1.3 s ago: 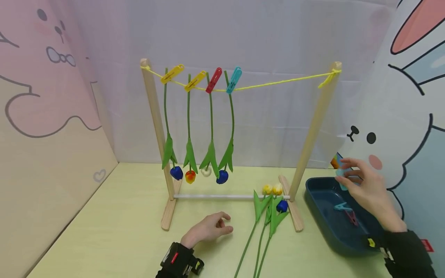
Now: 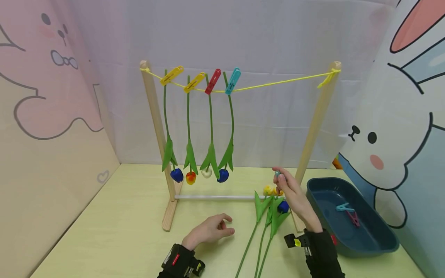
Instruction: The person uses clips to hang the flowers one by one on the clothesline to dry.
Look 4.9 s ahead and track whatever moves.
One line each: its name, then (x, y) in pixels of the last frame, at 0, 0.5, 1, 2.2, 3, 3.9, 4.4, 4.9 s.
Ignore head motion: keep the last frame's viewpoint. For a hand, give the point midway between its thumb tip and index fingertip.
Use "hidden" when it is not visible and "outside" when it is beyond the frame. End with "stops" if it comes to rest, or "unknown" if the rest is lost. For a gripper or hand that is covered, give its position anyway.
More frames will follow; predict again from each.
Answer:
light blue clothespin: (278, 176) (282, 176) (286, 176) (292, 178) (298, 174) (305, 174) stops
pale yellow tulip: (257, 224) (257, 224) (257, 224) (244, 212) (248, 205) (250, 206) (238, 200) (224, 198)
left hand: (233, 228) (237, 231) (238, 237) (232, 230) (236, 228) (238, 231) (231, 217) (223, 203)
right hand: (274, 172) (278, 175) (282, 172) (288, 171) (297, 168) (305, 166) stops

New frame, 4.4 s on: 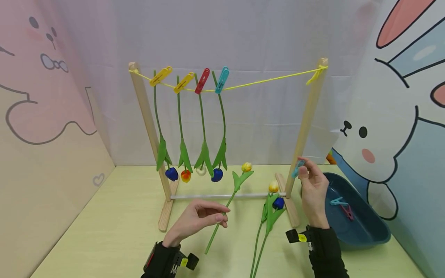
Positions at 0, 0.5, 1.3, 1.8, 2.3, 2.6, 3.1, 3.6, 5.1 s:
light blue clothespin: (298, 169) (295, 169) (290, 167) (290, 164) (287, 145) (281, 124) (271, 95) (257, 75) (245, 82)
pale yellow tulip: (232, 198) (217, 197) (219, 193) (226, 183) (231, 167) (233, 154) (235, 137) (236, 129) (239, 126)
left hand: (225, 215) (216, 202) (213, 193) (221, 184) (235, 163) (237, 149) (238, 130) (239, 119) (242, 115)
right hand: (298, 162) (297, 163) (295, 163) (297, 162) (293, 142) (287, 121) (277, 89) (262, 66) (247, 71)

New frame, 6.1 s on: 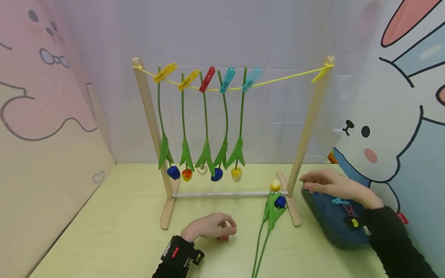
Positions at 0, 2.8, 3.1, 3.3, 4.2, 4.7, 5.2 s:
turquoise clothespin: (341, 202) hidden (335, 200) (335, 195) (335, 183) hidden hidden

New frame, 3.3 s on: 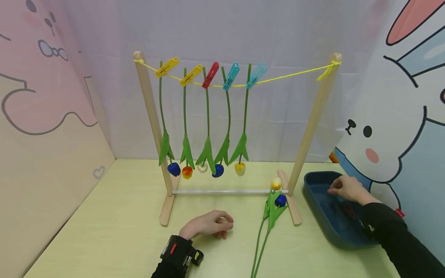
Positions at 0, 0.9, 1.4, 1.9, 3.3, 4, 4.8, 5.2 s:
turquoise clothespin: (335, 195) (336, 183) hidden hidden hidden hidden (322, 179) (322, 179)
left hand: (232, 226) (232, 226) (232, 226) (233, 226) (252, 231) (258, 230) (257, 226) (260, 231)
right hand: (329, 192) (329, 179) (324, 171) (316, 163) stops

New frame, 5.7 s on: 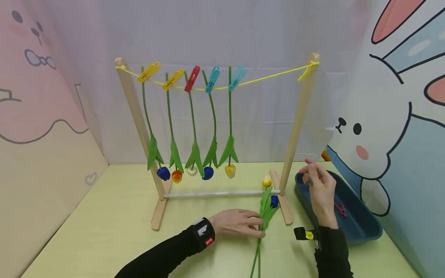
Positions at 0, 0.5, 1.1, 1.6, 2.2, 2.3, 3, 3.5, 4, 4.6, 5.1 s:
turquoise clothespin: (310, 179) (310, 177) (311, 176) (311, 174) (308, 174) (309, 172) (315, 134) (310, 99) (288, 75) (269, 72) (264, 76)
yellow-orange tulip: (261, 218) (257, 213) (261, 205) (262, 170) (256, 148) (256, 145) (257, 134) (256, 129) (255, 125) stops
left hand: (259, 231) (260, 213) (261, 193) (265, 173) (260, 156) (260, 154) (261, 141) (262, 135) (260, 130) stops
right hand: (306, 162) (308, 162) (309, 162) (309, 163) (305, 165) (305, 163) (311, 127) (307, 93) (289, 61) (272, 56) (267, 62)

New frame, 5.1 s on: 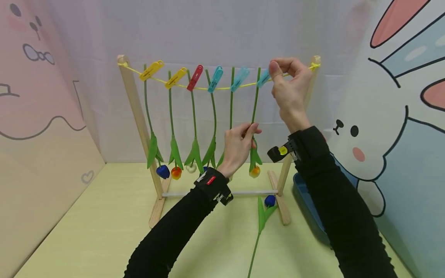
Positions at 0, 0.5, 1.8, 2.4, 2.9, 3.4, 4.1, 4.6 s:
left hand: (259, 128) (257, 126) (239, 235) stops
right hand: (270, 63) (269, 65) (307, 180) (317, 200) (323, 192) (329, 208) (330, 212) (330, 212)

